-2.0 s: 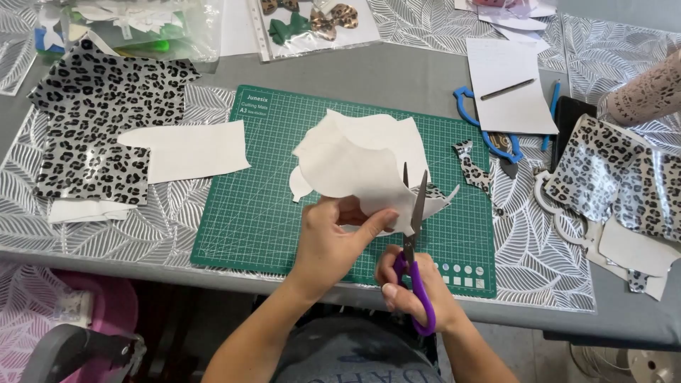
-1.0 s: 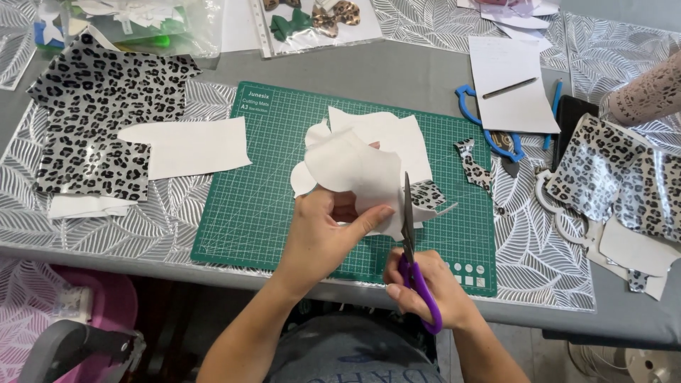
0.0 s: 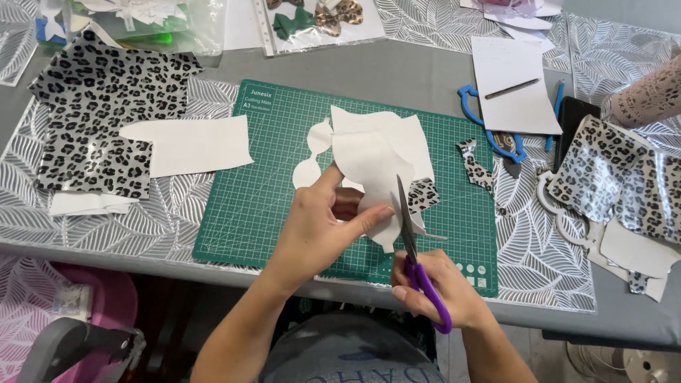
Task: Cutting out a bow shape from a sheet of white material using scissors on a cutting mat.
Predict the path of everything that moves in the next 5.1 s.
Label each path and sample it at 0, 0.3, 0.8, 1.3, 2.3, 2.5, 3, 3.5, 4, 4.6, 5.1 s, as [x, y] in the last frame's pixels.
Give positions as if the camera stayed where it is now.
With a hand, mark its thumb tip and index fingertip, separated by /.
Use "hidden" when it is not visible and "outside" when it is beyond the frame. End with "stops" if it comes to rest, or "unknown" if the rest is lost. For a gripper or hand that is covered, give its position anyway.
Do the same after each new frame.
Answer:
purple-handled scissors: [412, 255] [411, 253] [415, 259] [412, 257] [414, 259] [414, 259] [415, 258] [415, 273] [409, 280] stops
white double-lobed bow cutout: [381, 191] [385, 194] [384, 200] [389, 209] [397, 222] [395, 224] [394, 225] [394, 226] stops
left hand: [389, 215]/[374, 169] [396, 222]/[379, 180] [393, 227]/[386, 176] [394, 229]/[396, 178] [394, 242]/[400, 174] [393, 244]/[400, 169] [393, 246]/[401, 170] [391, 231]/[388, 185] [385, 227]/[391, 222] [390, 231]/[393, 225] [391, 229]/[392, 225]
right hand: [390, 289]/[410, 292] [391, 289]/[407, 283] [397, 293]/[414, 292] [396, 294]/[413, 288] [402, 301]/[417, 292] [401, 299]/[420, 295] [402, 296]/[419, 297] [393, 297]/[403, 300] [383, 295]/[391, 297] [379, 293]/[392, 295] [381, 292]/[394, 304]

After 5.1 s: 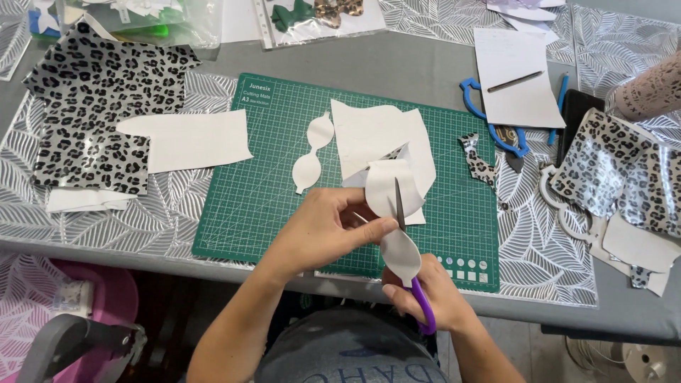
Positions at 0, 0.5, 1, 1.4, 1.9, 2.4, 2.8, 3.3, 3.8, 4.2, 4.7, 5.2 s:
purple-handled scissors: [413, 279] [407, 260] [404, 255] [405, 255] [404, 258] [412, 225] [410, 228] [411, 227] [409, 230] [410, 233] [411, 243] [412, 249]
white double-lobed bow cutout: [397, 226] [406, 224] [406, 225] [406, 225] [407, 227] [403, 230] [402, 231] [402, 229] [397, 231] [398, 232] [391, 233] [386, 234]
left hand: [393, 224]/[393, 220] [396, 214]/[397, 208] [395, 216]/[397, 201] [392, 216]/[394, 205] [398, 209]/[400, 200] [395, 212]/[394, 199] [392, 200]/[385, 164] [395, 202]/[364, 143] [396, 205]/[368, 140] [388, 200]/[376, 181] [402, 205]/[382, 224] [399, 206]/[377, 227]
right hand: [383, 287]/[396, 299] [385, 289]/[393, 286] [383, 291]/[389, 285] [381, 287]/[391, 284] [385, 287]/[391, 277] [387, 283]/[399, 280] [384, 283]/[400, 286] [400, 272]/[384, 267] [383, 280]/[387, 276] [393, 290]/[389, 282] [388, 281]/[401, 274] [390, 277]/[411, 280]

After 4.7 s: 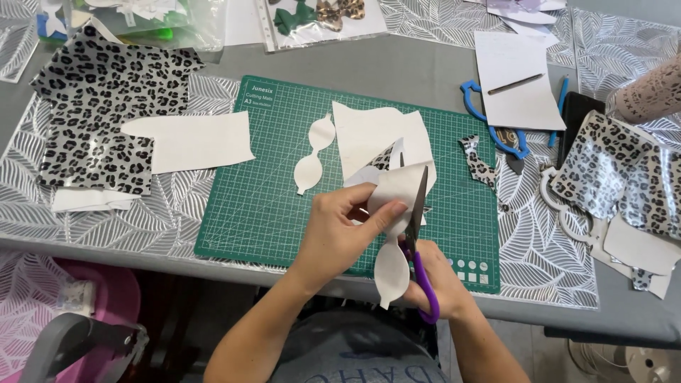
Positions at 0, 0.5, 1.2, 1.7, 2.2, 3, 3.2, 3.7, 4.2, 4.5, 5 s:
purple-handled scissors: [412, 245] [413, 250] [414, 250] [414, 251] [415, 252] [419, 254] [417, 254] [410, 259] [436, 231] [441, 210] [599, 158]
white double-lobed bow cutout: [392, 234] [386, 234] [383, 235] [388, 228] [386, 236] [386, 236] [396, 233] [402, 235] [341, 198] [304, 171] [311, 183]
white sheet with leopard-print reverse: [385, 154] [385, 154] [385, 154] [385, 154] [385, 154] [385, 154] [385, 154] [385, 154] [385, 154] [385, 154] [393, 183]
left hand: [403, 206]/[383, 225] [400, 207]/[378, 228] [402, 209]/[383, 233] [400, 209]/[400, 217] [400, 219]/[399, 227] [399, 221]/[399, 227] [400, 210]/[401, 217] [404, 212]/[405, 222] [335, 178]/[344, 186] [298, 131]/[293, 132] [322, 160]/[321, 149]
right hand: [389, 282]/[401, 275] [391, 278]/[412, 281] [392, 280]/[412, 281] [394, 285]/[410, 281] [397, 285]/[415, 284] [401, 283]/[417, 287] [399, 284]/[418, 286] [387, 280]/[402, 296] [403, 255]/[410, 272] [404, 227]/[428, 229] [529, 150]/[551, 159]

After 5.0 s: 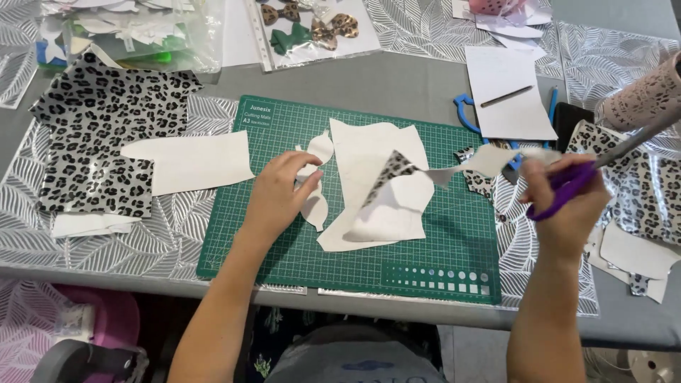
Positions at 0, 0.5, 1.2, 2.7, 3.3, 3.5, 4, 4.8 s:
purple-handled scissors: [591, 168] [533, 85] [508, 214] [425, 268] [425, 270] [428, 270] [436, 270] [434, 270]
white double-lobed bow cutout: [312, 200] [318, 183] stops
white sheet with leopard-print reverse: [394, 200] [420, 204] [450, 203] [472, 191] [478, 200] [475, 195] [470, 176] [463, 177]
left hand: [321, 175]/[319, 164] [390, 196]/[377, 186] [424, 231]/[406, 213] [425, 235]/[414, 207] [429, 236]/[404, 218] [426, 222]/[411, 201] [431, 233]/[410, 196] [425, 235]/[407, 210]
right hand: [523, 161]/[545, 169] [471, 115]/[490, 109] [458, 219]/[484, 231] [408, 299]/[412, 294] [405, 298]/[413, 297] [410, 297]/[412, 297] [421, 302]/[411, 295] [419, 298]/[416, 299]

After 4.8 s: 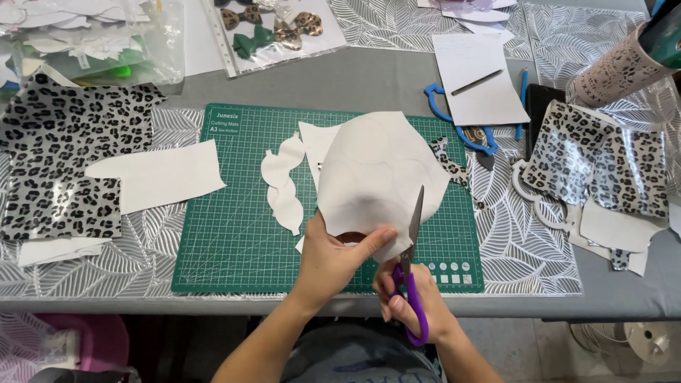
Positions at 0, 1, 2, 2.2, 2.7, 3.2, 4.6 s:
white sheet with leopard-print reverse: [378, 179] [376, 181] [377, 192] [379, 197] [382, 200] [384, 209] [386, 216]
left hand: [392, 232]/[376, 208] [388, 230]/[360, 193] [386, 238]/[366, 201] [385, 241]/[367, 196] [385, 237]/[368, 201] [381, 243]/[374, 194] [373, 243]/[367, 181]
right hand: [390, 297]/[392, 296] [390, 298]/[391, 299] [395, 308]/[405, 307] [395, 309]/[408, 308] [400, 309]/[405, 303] [401, 318]/[406, 306] [396, 312]/[401, 305]

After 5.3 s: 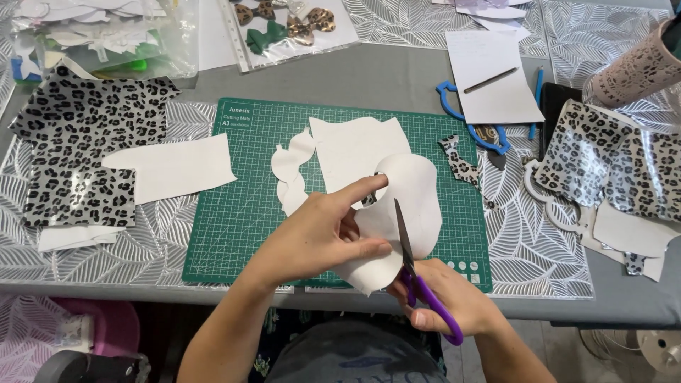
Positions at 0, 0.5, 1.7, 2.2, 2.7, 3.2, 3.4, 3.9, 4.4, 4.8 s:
purple-handled scissors: [411, 272] [412, 273] [416, 300] [416, 300] [414, 293] [405, 282] [403, 281] [404, 283] [407, 282] [411, 282]
left hand: [387, 249]/[389, 180] [386, 252]/[391, 181] [396, 244]/[385, 197] [398, 243]/[388, 200] [401, 216]/[389, 162] [402, 233]/[391, 206] [402, 235]/[389, 212] [399, 236]/[387, 200] [399, 225]/[393, 232] [399, 227]/[389, 241]
right hand: [411, 316]/[409, 303] [409, 316]/[417, 306] [384, 304]/[383, 304] [390, 306]/[395, 320] [390, 302]/[394, 304] [385, 300]/[389, 293] [384, 301]/[390, 294] [384, 301]/[392, 296] [384, 295]/[387, 294] [385, 295]/[393, 299]

